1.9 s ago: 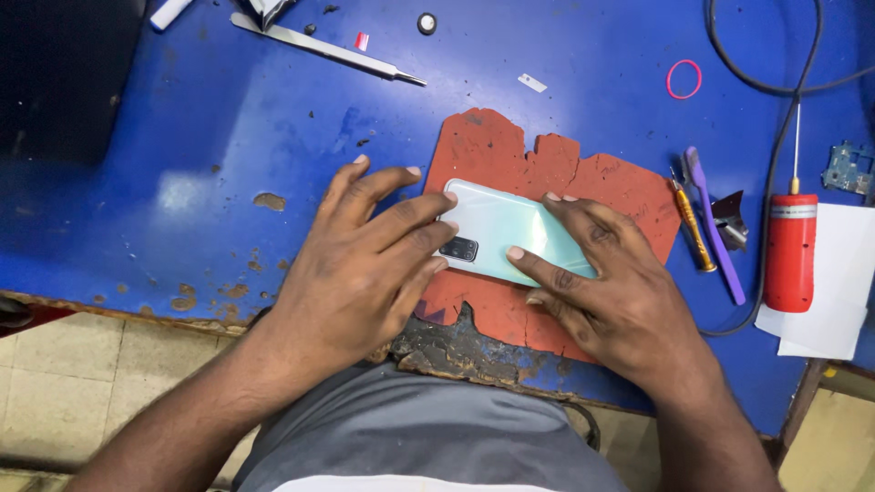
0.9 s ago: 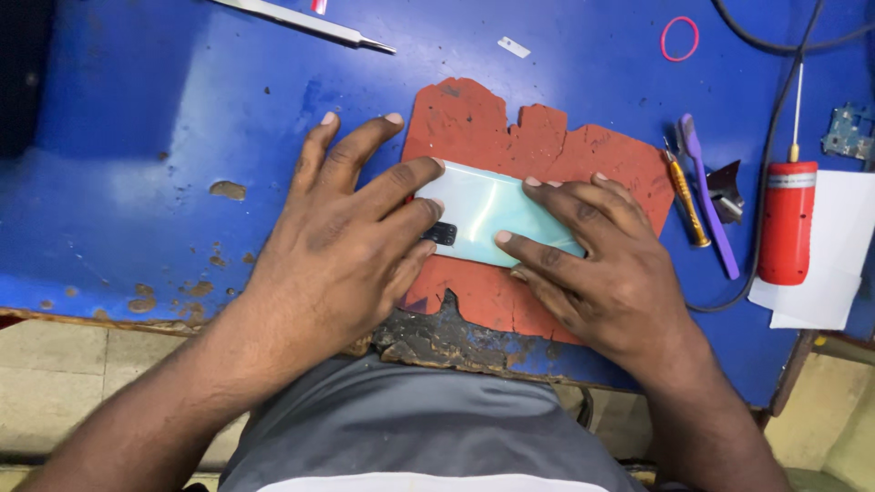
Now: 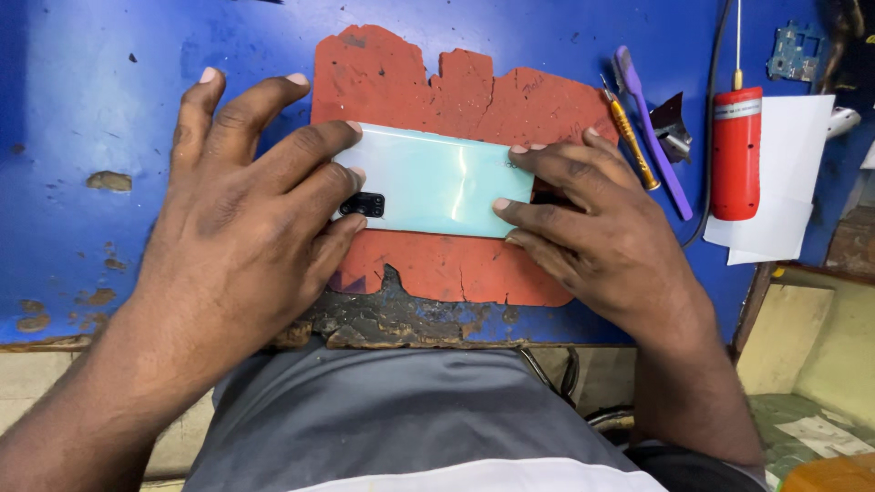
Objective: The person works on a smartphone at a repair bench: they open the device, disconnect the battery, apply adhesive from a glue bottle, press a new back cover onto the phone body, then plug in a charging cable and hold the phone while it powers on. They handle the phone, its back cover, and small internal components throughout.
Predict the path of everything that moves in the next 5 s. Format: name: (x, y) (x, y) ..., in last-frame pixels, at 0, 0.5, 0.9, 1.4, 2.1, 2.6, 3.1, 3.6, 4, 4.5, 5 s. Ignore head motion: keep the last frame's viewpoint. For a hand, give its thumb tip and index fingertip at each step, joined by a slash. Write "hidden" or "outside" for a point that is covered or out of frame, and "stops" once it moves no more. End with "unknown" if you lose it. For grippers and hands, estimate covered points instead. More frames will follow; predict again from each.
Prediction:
left hand: (359, 225)/(351, 186) (430, 232)/(433, 191) (429, 234)/(433, 185) (437, 233)/(438, 182) (439, 234)/(438, 180) (448, 236)/(455, 160) (447, 237)/(457, 157) (449, 237)/(460, 153) (448, 237)/(459, 148) (453, 246)/(465, 158) (457, 245)/(470, 149)
right hand: (510, 246)/(499, 211) (538, 231)/(503, 208) (519, 241)/(527, 201) (517, 238)/(572, 180) (516, 235)/(553, 189) (511, 245)/(539, 181) (512, 239)/(537, 166) (510, 243)/(522, 140) (511, 244)/(518, 149) (508, 246)/(520, 143) (501, 247)/(509, 147)

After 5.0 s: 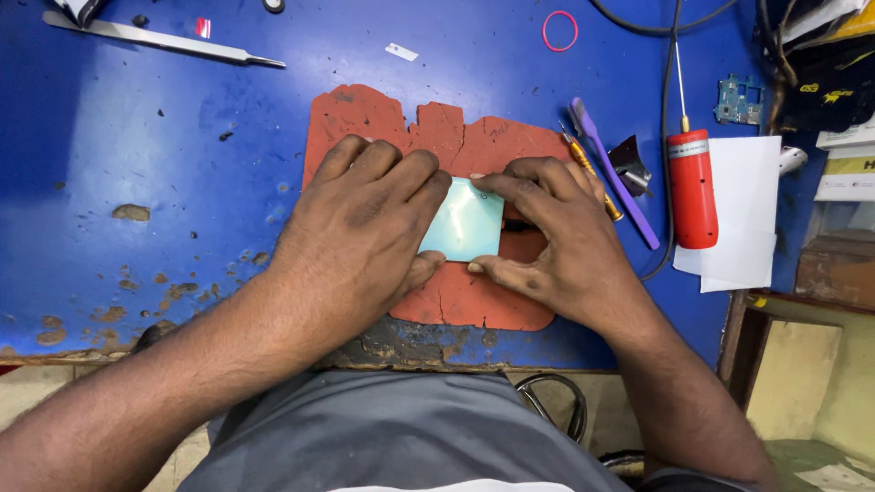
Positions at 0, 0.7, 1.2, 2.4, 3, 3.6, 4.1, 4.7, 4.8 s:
left hand: (433, 270)/(440, 184) (428, 267)/(430, 191) (431, 270)/(437, 181) (347, 263)/(338, 174) (341, 258)/(314, 180) (325, 267)/(319, 246) (326, 270)/(318, 255) (350, 244)/(346, 183) (348, 246)/(346, 183)
right hand: (478, 273)/(479, 183) (462, 276)/(472, 180) (458, 272)/(462, 176) stops

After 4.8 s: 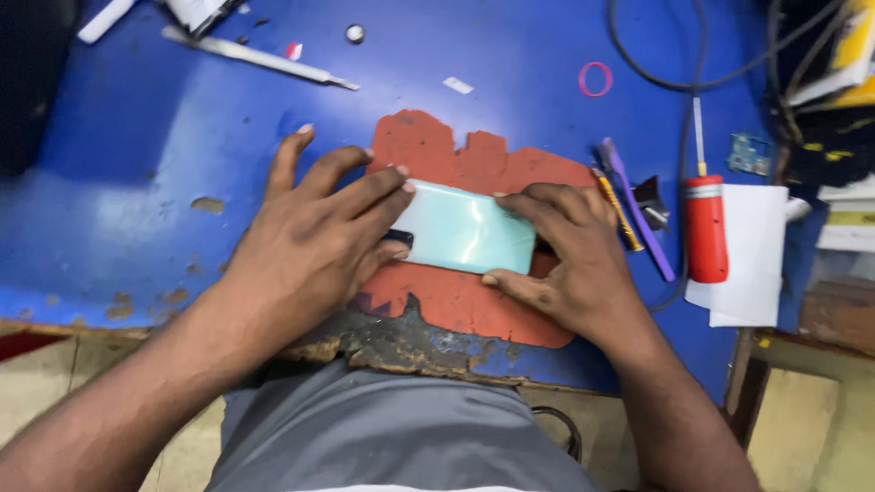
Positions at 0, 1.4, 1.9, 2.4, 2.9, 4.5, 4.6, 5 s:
mint-green smartphone: (455, 228) (469, 228) (466, 213) (522, 134) (494, 161) (526, 139) (522, 142) (501, 158)
left hand: (397, 251)/(402, 194) (409, 254)/(406, 183) (427, 244)/(419, 179) (515, 86)/(516, 77) (476, 125)/(486, 111) outside outside (503, 165)/(502, 125)
right hand: (488, 284)/(505, 201) (496, 273)/(493, 217) (521, 237)/(506, 201) (533, 198)/(528, 161) (513, 229)/(557, 148) (535, 201)/(548, 150) (535, 207)/(550, 154) (521, 226)/(536, 169)

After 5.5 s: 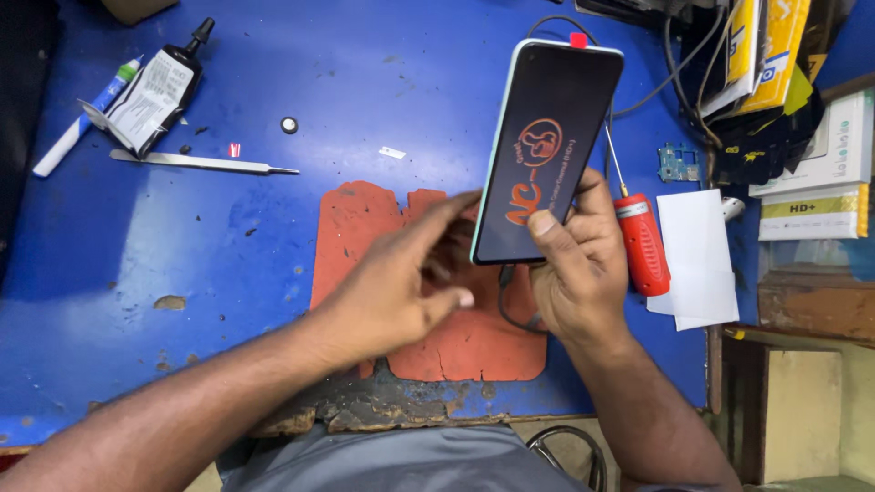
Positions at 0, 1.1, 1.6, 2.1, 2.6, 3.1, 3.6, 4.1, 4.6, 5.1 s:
mint-green smartphone: (544, 153) (416, 217) stops
left hand: (465, 292)/(473, 194) (410, 209)/(410, 186) (413, 205)/(412, 183) (418, 217)/(415, 189) (420, 216)/(418, 185) (420, 215)/(417, 185) (419, 215)/(415, 187) stops
right hand: (538, 217)/(549, 176) (454, 270)/(474, 202) stops

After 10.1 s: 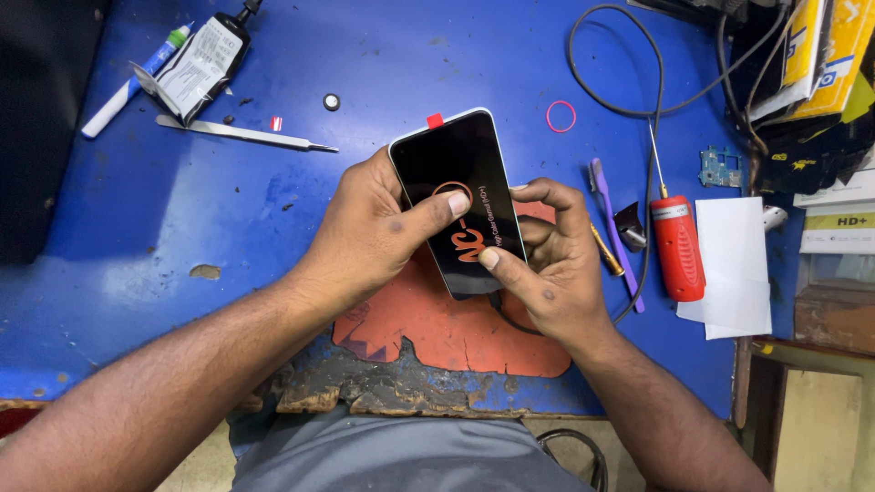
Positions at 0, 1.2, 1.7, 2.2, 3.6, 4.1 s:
mint-green smartphone: (458, 205) (458, 204) (456, 204) (458, 199) (444, 171) (453, 190)
left hand: (458, 199)/(455, 172) (458, 200)/(455, 170) (457, 200)/(453, 171) (458, 195)/(457, 165) (456, 197)/(464, 179) (466, 213)/(471, 192)
right hand: (488, 256)/(516, 192) (488, 255)/(516, 191) (487, 256)/(515, 190) (489, 253)/(520, 189) (508, 245)/(510, 218) (495, 266)/(514, 181)

